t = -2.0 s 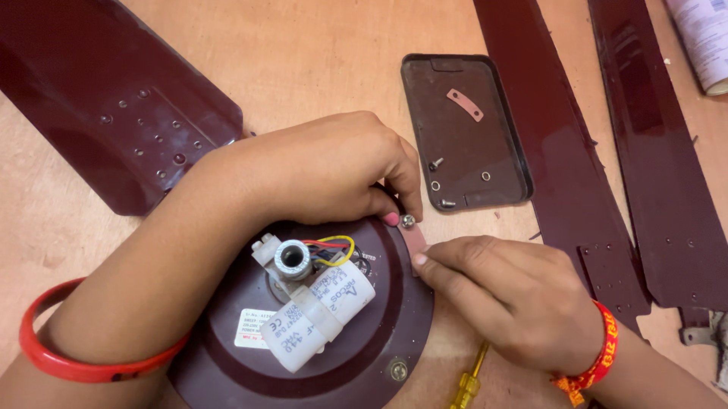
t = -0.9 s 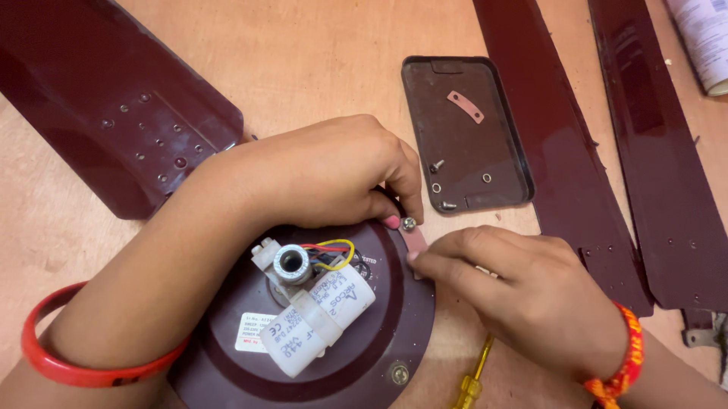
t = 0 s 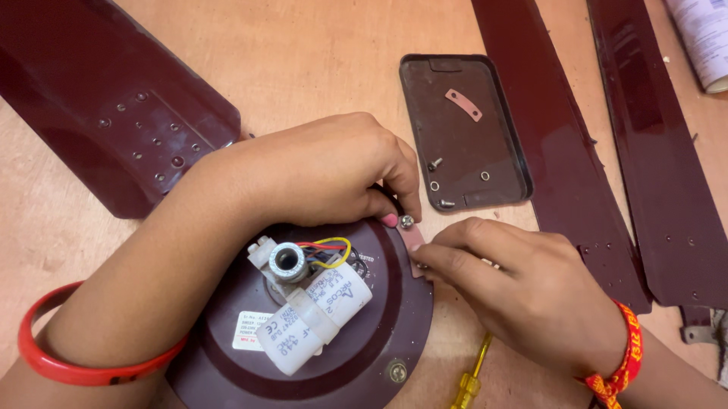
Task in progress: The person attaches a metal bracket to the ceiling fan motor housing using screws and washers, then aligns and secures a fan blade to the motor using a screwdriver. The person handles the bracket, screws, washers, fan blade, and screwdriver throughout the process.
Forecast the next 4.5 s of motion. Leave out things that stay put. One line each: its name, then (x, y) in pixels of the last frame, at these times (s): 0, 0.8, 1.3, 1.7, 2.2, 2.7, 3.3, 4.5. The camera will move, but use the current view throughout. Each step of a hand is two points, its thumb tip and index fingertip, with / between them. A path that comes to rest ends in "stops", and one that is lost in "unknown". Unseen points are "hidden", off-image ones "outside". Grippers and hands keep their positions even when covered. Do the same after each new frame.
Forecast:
silver screw: (420, 266) (417, 266) (440, 239) (457, 218) hidden hidden hidden hidden
left hand: (385, 223)/(417, 217) (383, 222)/(416, 216) (382, 221)/(413, 215) (385, 225)/(412, 215) (382, 223)/(397, 215) (381, 217)/(393, 204) (380, 218)/(391, 214) (379, 221)/(400, 214)
right hand: (448, 275)/(421, 251) (439, 280)/(417, 251) (456, 271)/(433, 259) (452, 203)/(429, 204) (434, 230)/(405, 219) (440, 237)/(401, 224) (432, 235)/(404, 220) (451, 240)/(419, 223)

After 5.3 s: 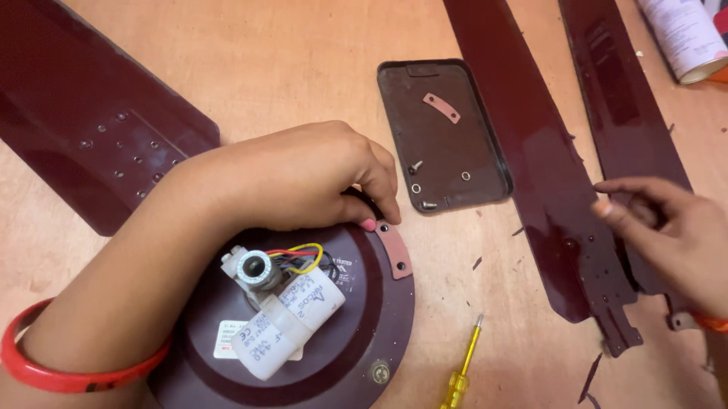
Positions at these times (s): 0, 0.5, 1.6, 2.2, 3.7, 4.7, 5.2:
maroon fan blade: (529, 142) (532, 133) (518, 108) (525, 131) (536, 134) (480, 107) (493, 103)
black plastic tray: (444, 135) (444, 135) (322, 50) (325, 41) stops
left hand: (364, 228)/(396, 220) (366, 224)/(403, 214) (256, 101)/(270, 80) (277, 121)/(282, 104) (263, 56)/(293, 34) (463, 315)/(457, 261) (450, 376)/(405, 331)
right hand: (592, 202)/(606, 192) (544, 239)/(589, 202) (382, 118)/(379, 99) (560, 275)/(626, 242) (617, 330)/(639, 312) (600, 119)/(537, 130) (542, 64)/(508, 61)

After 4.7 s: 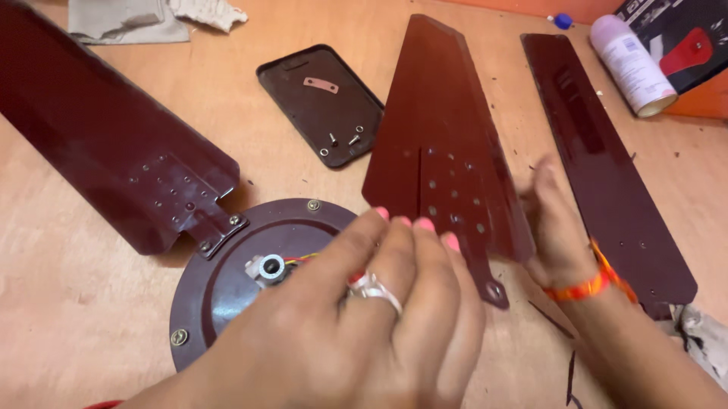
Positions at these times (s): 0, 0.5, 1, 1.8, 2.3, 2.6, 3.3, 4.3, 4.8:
maroon fan blade: (444, 148) (453, 144) (509, 176) (503, 182) (507, 185) (508, 186) (512, 189) (520, 191) (519, 187)
left hand: (424, 288)/(418, 251) (419, 338)/(387, 308) (371, 287)/(383, 269) (394, 323)/(386, 287) (408, 349)/(374, 289) (414, 355)/(378, 283) (411, 363)/(374, 285) (360, 285)/(369, 277) (350, 301)/(370, 273)
right hand: (551, 154)/(507, 163) (503, 112)/(477, 109) (558, 170)/(540, 161) (542, 181)/(545, 172) (545, 187)/(546, 178) (545, 187)/(547, 181) (547, 192)/(551, 187) (554, 194)/(566, 190) (556, 189)/(562, 192)

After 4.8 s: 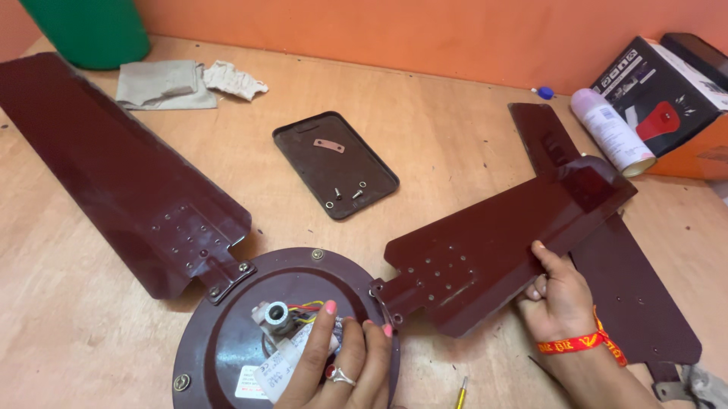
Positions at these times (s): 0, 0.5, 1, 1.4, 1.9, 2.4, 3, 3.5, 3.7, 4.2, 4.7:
left hand: (354, 354)/(372, 327) (353, 349)/(368, 325) (354, 356)/(364, 328) (392, 382)/(369, 326) (401, 387)/(366, 329) (381, 373)/(368, 334) (378, 367)/(379, 323) (385, 373)/(380, 323) (400, 389)/(373, 326) (361, 358)/(371, 330) (390, 378)/(367, 330)
right hand: (540, 243)/(545, 246) (540, 242)/(543, 247) (536, 243)/(539, 243) (538, 240)/(541, 246) (537, 242)/(539, 242) (536, 243)/(540, 240) (535, 241)/(541, 240) (534, 245)/(540, 238) (533, 244)/(540, 242) (540, 255)/(543, 267) (567, 304)/(557, 299)

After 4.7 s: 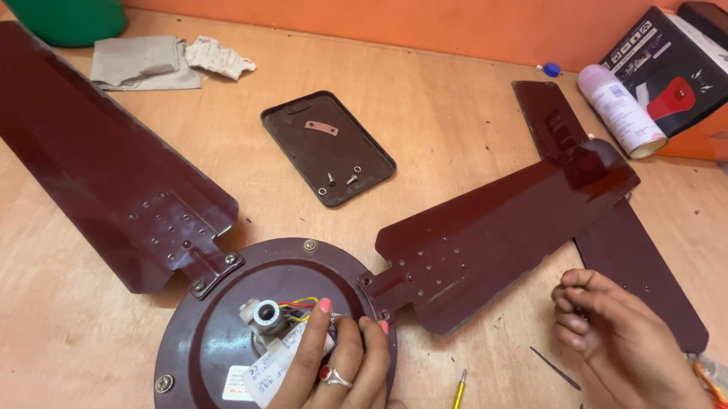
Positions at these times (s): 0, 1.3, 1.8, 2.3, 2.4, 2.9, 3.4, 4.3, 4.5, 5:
left hand: (390, 371)/(366, 321) (397, 384)/(365, 322) (369, 361)/(367, 323) (391, 376)/(370, 320) (393, 378)/(370, 320) (377, 373)/(364, 324) (360, 362)/(359, 318) (347, 343)/(368, 317) (364, 353)/(373, 335) (388, 320)/(391, 320)
right hand: (574, 294)/(563, 289) (448, 394)/(433, 372) (418, 326)/(409, 310) (415, 325)/(387, 304) (407, 326)/(388, 307) (405, 356)/(390, 325) (407, 338)/(387, 317) (507, 262)/(508, 260) (588, 254)/(566, 260) (539, 232)/(528, 220)

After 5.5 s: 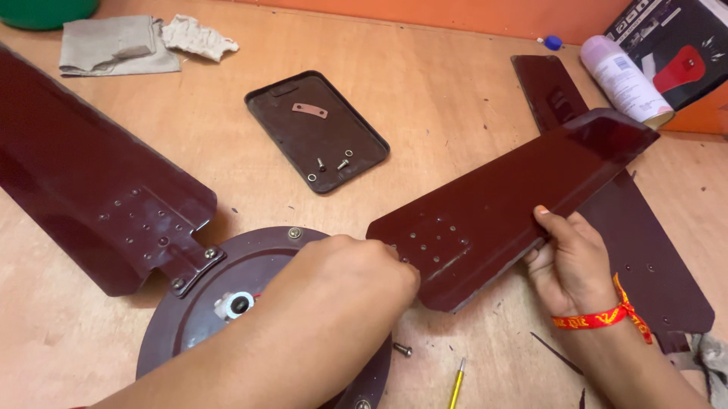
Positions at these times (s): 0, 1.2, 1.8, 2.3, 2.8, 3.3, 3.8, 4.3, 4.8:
left hand: (373, 308)/(379, 307) (371, 318)/(381, 315) (400, 314)/(409, 312) (376, 309)/(376, 307) (371, 308)/(373, 311) (364, 304)/(368, 307) (351, 286)/(347, 286) (345, 293)/(350, 276) (336, 287)/(336, 281)
right hand: (544, 209)/(534, 202) (547, 208)/(540, 200) (549, 204)/(544, 195) (547, 207)/(541, 196) (545, 210)/(541, 203) (545, 212)/(541, 203) (543, 218)/(536, 208) (538, 221)/(532, 210) (545, 240)/(531, 241)

